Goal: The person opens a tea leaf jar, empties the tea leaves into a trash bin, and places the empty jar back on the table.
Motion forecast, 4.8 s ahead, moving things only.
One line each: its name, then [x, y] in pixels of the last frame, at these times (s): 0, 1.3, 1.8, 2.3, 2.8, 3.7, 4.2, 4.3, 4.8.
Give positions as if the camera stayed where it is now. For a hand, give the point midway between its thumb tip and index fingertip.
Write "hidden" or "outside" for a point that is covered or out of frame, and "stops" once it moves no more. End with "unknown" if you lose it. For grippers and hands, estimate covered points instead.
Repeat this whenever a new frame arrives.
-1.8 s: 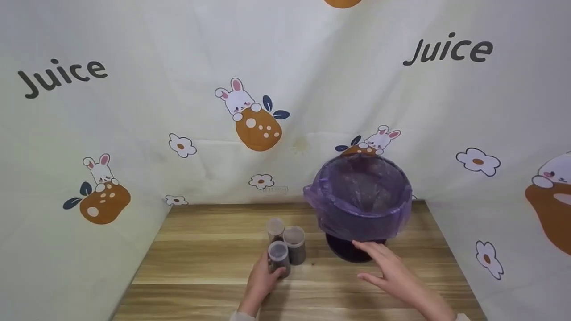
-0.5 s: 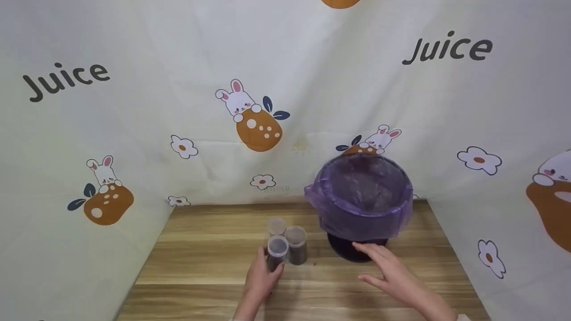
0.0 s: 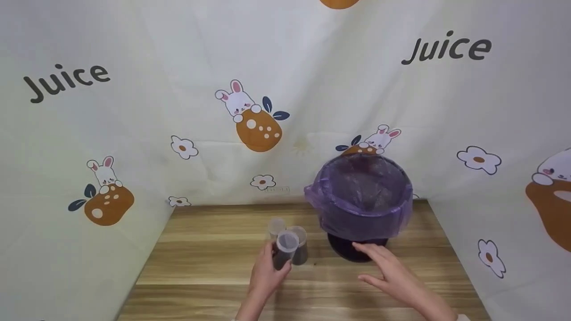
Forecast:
clear plastic tea leaf jar: [284, 252] [307, 256] [313, 253] [318, 249] [318, 237] [316, 232] [317, 234] stops
clear round jar lid: [287, 241] [317, 250] [326, 248] [335, 246] [341, 232] stops
left hand: [281, 254] [303, 259] [311, 256] [316, 252] [307, 238] [298, 236] [301, 240] stops
right hand: [351, 263] [338, 261] [328, 252] [326, 246] [334, 232] [334, 226] stops

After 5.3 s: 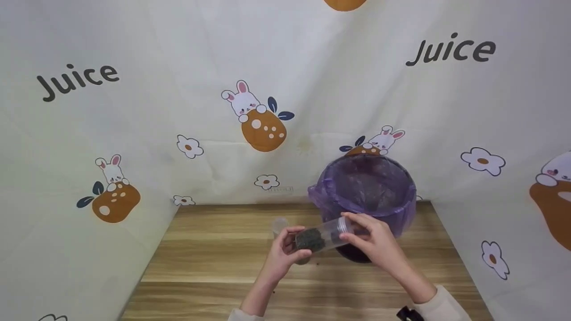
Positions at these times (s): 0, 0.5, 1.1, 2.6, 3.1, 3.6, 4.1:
clear round jar lid: [344, 228] [344, 230] [340, 234] [342, 238] stops
right hand: [337, 228] [336, 229] [331, 233] [333, 238] stops

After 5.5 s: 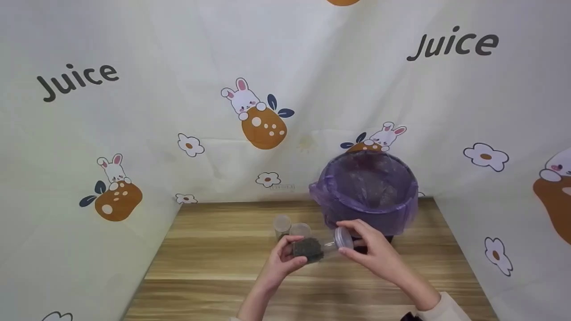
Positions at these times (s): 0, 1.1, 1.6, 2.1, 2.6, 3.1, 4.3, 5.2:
clear round jar lid: [344, 239] [342, 243] [343, 243] [341, 240] [343, 239] [348, 238] [420, 223] [412, 257]
right hand: [334, 239] [333, 246] [334, 244] [334, 238] [335, 239] [340, 239] [416, 224] [406, 258]

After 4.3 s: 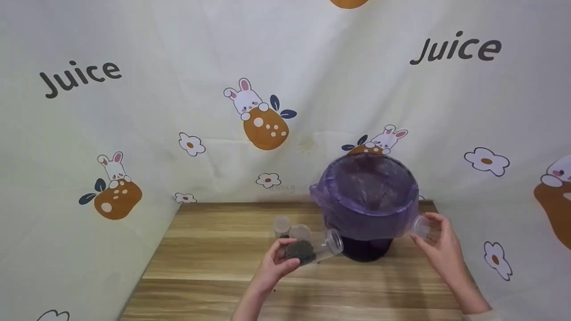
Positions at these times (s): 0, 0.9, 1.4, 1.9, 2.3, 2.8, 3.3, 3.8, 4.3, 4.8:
clear plastic tea leaf jar: [313, 248] [314, 248] [314, 248] [314, 249] [313, 249] [314, 249] [313, 248] [311, 244] [313, 215] [320, 192]
clear round jar lid: [421, 226] [412, 261] [405, 272] [404, 277] stops
left hand: [293, 253] [294, 252] [294, 253] [294, 253] [293, 253] [294, 254] [294, 253] [292, 249] [293, 223] [300, 199]
right hand: [416, 227] [405, 261] [400, 273] [400, 278] [399, 276] [418, 231] [415, 181] [401, 186] stops

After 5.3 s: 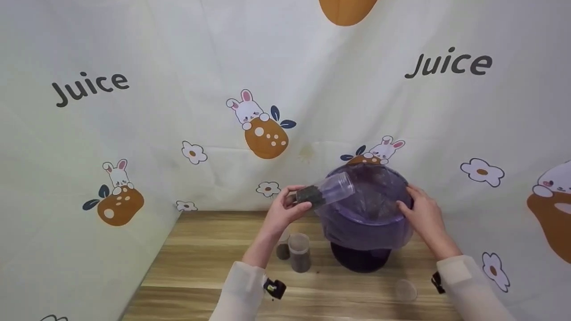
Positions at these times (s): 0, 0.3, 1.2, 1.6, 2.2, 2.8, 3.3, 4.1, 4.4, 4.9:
clear plastic tea leaf jar: [325, 192] [327, 184] [330, 167] [331, 171] [332, 177] [334, 177] [336, 178] stops
left hand: [305, 198] [307, 190] [310, 172] [312, 172] [313, 176] [315, 175] [318, 175] stops

